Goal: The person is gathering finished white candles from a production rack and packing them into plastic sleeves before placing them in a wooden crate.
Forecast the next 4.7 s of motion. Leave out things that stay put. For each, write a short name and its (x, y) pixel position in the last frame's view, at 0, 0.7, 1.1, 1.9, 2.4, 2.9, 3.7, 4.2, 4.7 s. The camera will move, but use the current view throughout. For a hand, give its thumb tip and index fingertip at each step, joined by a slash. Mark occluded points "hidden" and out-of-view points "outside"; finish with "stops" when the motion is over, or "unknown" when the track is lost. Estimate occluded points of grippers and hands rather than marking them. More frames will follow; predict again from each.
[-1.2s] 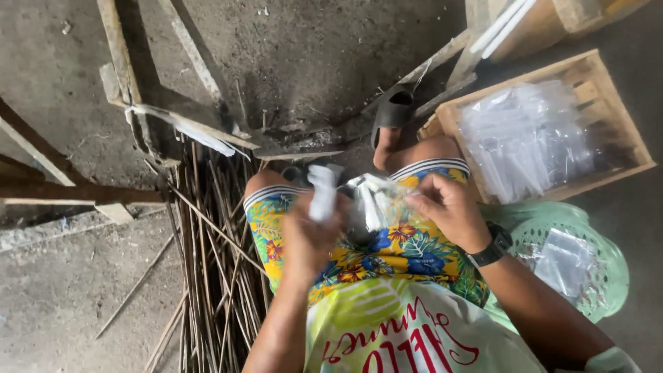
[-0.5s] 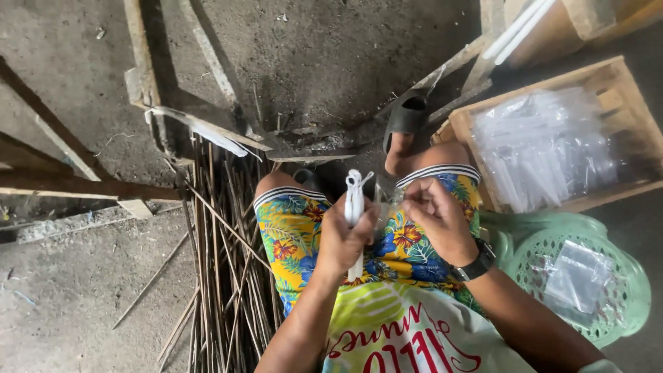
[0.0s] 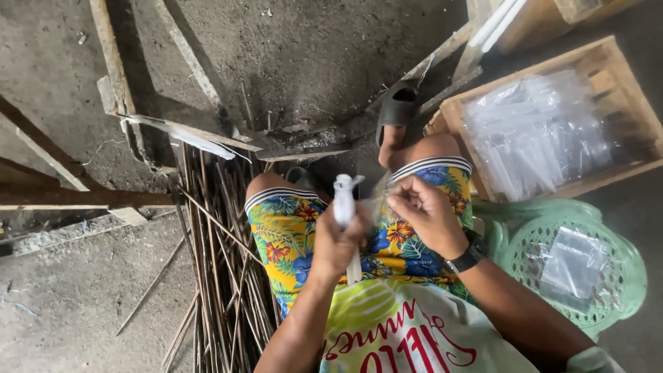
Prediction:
bundle of white candles: (347, 220) (385, 234) (367, 243) (353, 240) (354, 234) (378, 230) (367, 217) (383, 201) (361, 201)
clear plastic sleeve: (377, 197) (389, 175) (394, 180) (353, 189) (359, 200) (380, 217) (370, 210) (380, 188) (352, 197)
left hand: (372, 216)/(368, 218) (396, 264)/(388, 256) (387, 253)/(385, 252) (367, 253)/(370, 250) (362, 244)/(367, 247) (373, 248)/(387, 257) (377, 227)/(367, 206) (361, 169)/(345, 140) (326, 180)/(304, 169)
right hand: (390, 202)/(389, 200) (416, 207)/(398, 193) (391, 206)/(378, 204) (383, 215)/(384, 222) (371, 230)/(374, 235) (388, 202)/(385, 210) (386, 215)/(378, 219) (379, 219)/(363, 218) (396, 200)/(374, 187)

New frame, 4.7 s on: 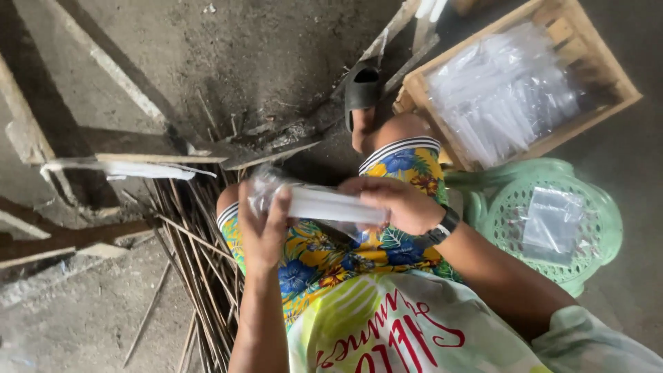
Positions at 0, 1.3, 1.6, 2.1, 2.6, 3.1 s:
left hand: (285, 192)/(262, 183) (323, 141)/(307, 138) (379, 107)/(376, 114) (338, 125)/(334, 131) (344, 129)/(338, 131) (356, 131)/(351, 127)
right hand: (360, 199)/(339, 188) (489, 131)/(479, 133) (489, 130)/(487, 140) (543, 151)/(526, 149) (490, 121)/(478, 117) (565, 159)/(563, 150)

